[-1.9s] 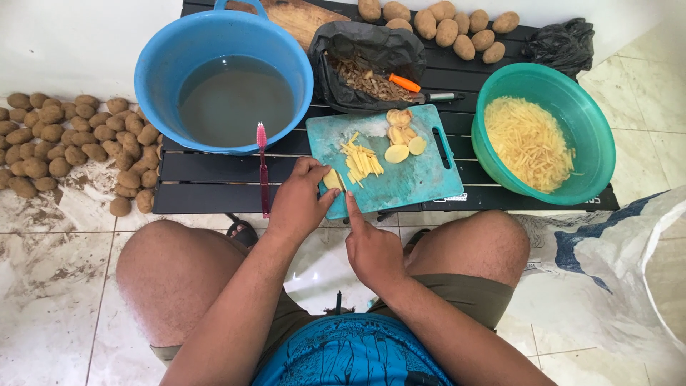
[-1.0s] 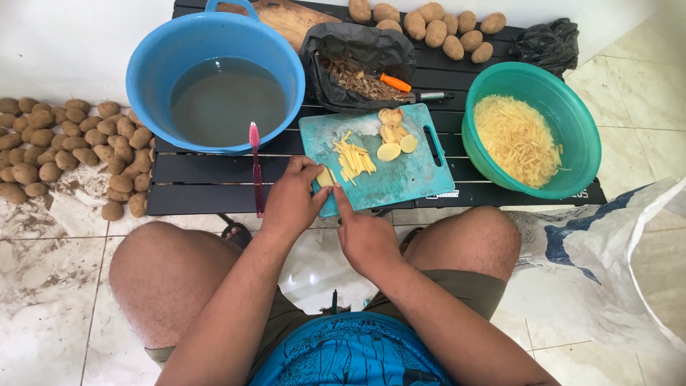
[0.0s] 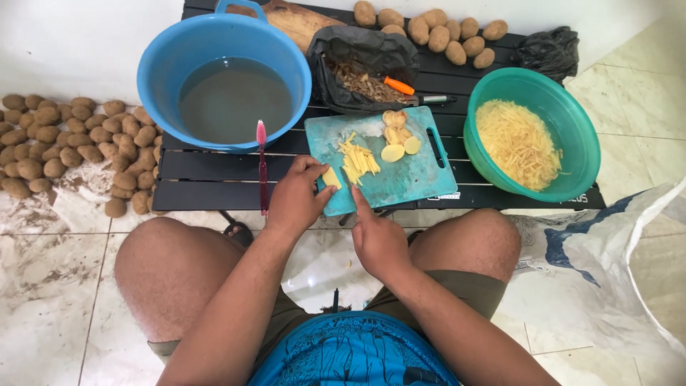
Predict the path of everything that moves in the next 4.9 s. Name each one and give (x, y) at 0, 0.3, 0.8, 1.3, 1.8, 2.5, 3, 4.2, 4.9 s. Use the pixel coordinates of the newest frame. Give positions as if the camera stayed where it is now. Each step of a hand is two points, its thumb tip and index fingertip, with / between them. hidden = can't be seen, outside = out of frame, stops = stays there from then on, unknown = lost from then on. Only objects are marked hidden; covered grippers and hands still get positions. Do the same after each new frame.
right hand: (361, 224)/(357, 187) (358, 226)/(354, 189) (352, 221)/(347, 182) (356, 216)/(349, 181) (351, 213)/(346, 179) (359, 234)/(357, 195) (353, 217)/(346, 180) (356, 224)/(352, 186) (345, 213)/(343, 180)

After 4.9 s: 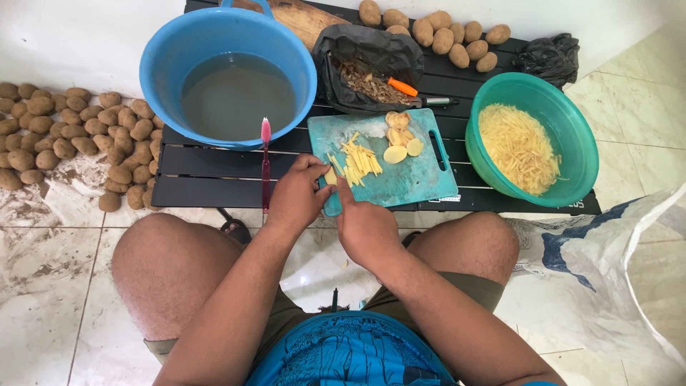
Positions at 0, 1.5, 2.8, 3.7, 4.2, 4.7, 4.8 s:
small knife with yellow handle: (339, 178) (337, 175) (339, 177) (343, 194) (340, 182) (335, 177) (333, 177)
right hand: (345, 213)/(344, 180) (344, 212)/(343, 178) (349, 217)/(345, 181) (354, 237)/(353, 197) (349, 221)/(346, 185) (342, 213)/(342, 179) (340, 215)/(341, 181)

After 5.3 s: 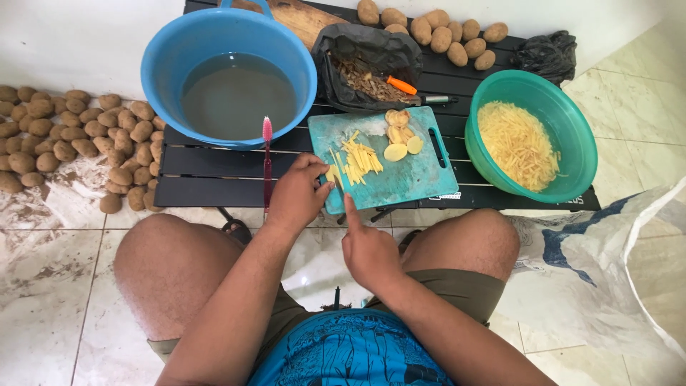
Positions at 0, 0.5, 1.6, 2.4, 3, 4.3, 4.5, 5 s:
right hand: (351, 236)/(351, 195) (356, 226)/(355, 187) (352, 227)/(351, 187) (351, 224)/(351, 186) (356, 220)/(352, 182) (341, 228)/(343, 187) (348, 235)/(348, 195) (350, 220)/(347, 183)

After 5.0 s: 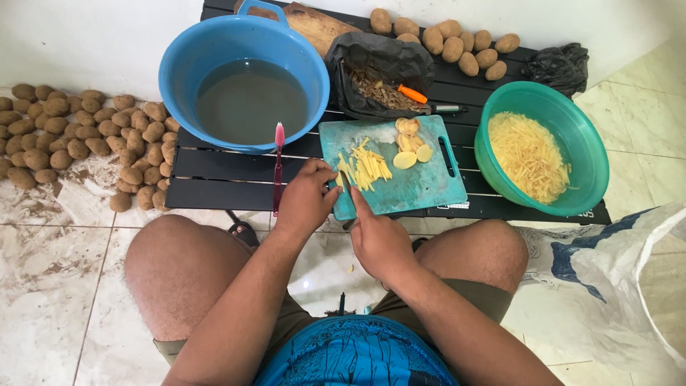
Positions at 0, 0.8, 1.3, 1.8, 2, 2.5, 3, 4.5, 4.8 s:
small knife with yellow handle: (348, 188) (347, 195) (347, 189) (342, 182) (344, 188) (351, 196) (346, 188) (355, 202) (359, 195)
right hand: (359, 226)/(356, 189) (351, 243)/(353, 201) (356, 230)/(354, 191) (347, 224)/(348, 187) (350, 233)/(350, 191) (358, 237)/(358, 198) (355, 226)/(355, 189) (366, 232)/(359, 197) (369, 225)/(361, 191)

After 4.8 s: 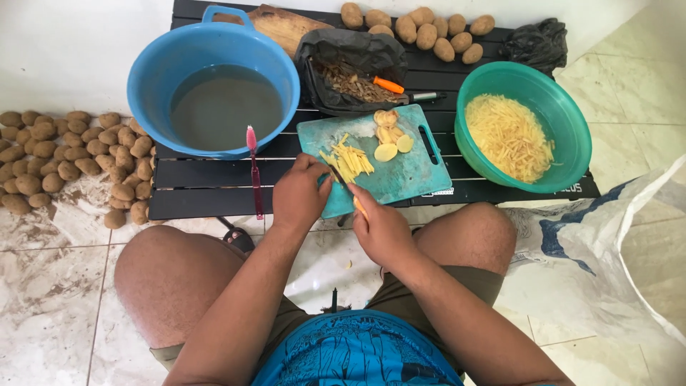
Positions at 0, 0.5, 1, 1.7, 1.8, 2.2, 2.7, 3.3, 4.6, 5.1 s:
small knife with yellow handle: (347, 189) (358, 191) (380, 199) (373, 190) (384, 190) (432, 167) (379, 190) (355, 178) (362, 190) (353, 182)
oval potato slice: (386, 152) (386, 152) (386, 152) (386, 152) (386, 152) (393, 156) (333, 160) (326, 185) (337, 181) (340, 179)
pile of thin potato strips: (348, 161) (353, 161) (355, 164) (360, 164) (358, 165) (358, 165) (358, 165) (359, 162) (368, 160) (368, 160)
left hand: (327, 180)/(327, 174) (334, 188)/(339, 172) (322, 184)/(337, 170) (319, 189)/(322, 173) (325, 185)/(326, 169) (389, 166)/(386, 142) (328, 174)/(324, 156) (322, 194)/(320, 175) (333, 196)/(332, 172) (341, 193)/(336, 172)
right hand: (359, 217)/(349, 184) (366, 206)/(359, 186) (389, 215)/(379, 195) (386, 208)/(376, 187) (395, 205)/(382, 183) (436, 179)/(430, 160) (390, 215)/(381, 188) (366, 208)/(356, 180) (377, 222)/(367, 191) (364, 216)/(358, 185)

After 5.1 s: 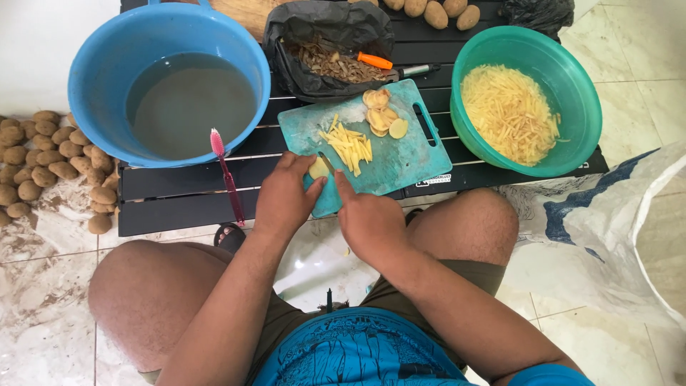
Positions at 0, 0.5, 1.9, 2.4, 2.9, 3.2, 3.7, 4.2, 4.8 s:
small knife with yellow handle: (333, 170) (344, 185) (338, 195) (329, 171) (325, 164) (329, 182) (340, 183) (325, 169) (329, 187)
right hand: (347, 206)/(339, 173) (357, 228)/(351, 189) (353, 239)/(346, 199) (342, 211)/(337, 172) (335, 205)/(333, 166) (343, 227)/(337, 188) (352, 229)/(348, 188) (338, 209)/(334, 169) (342, 232)/(335, 191)

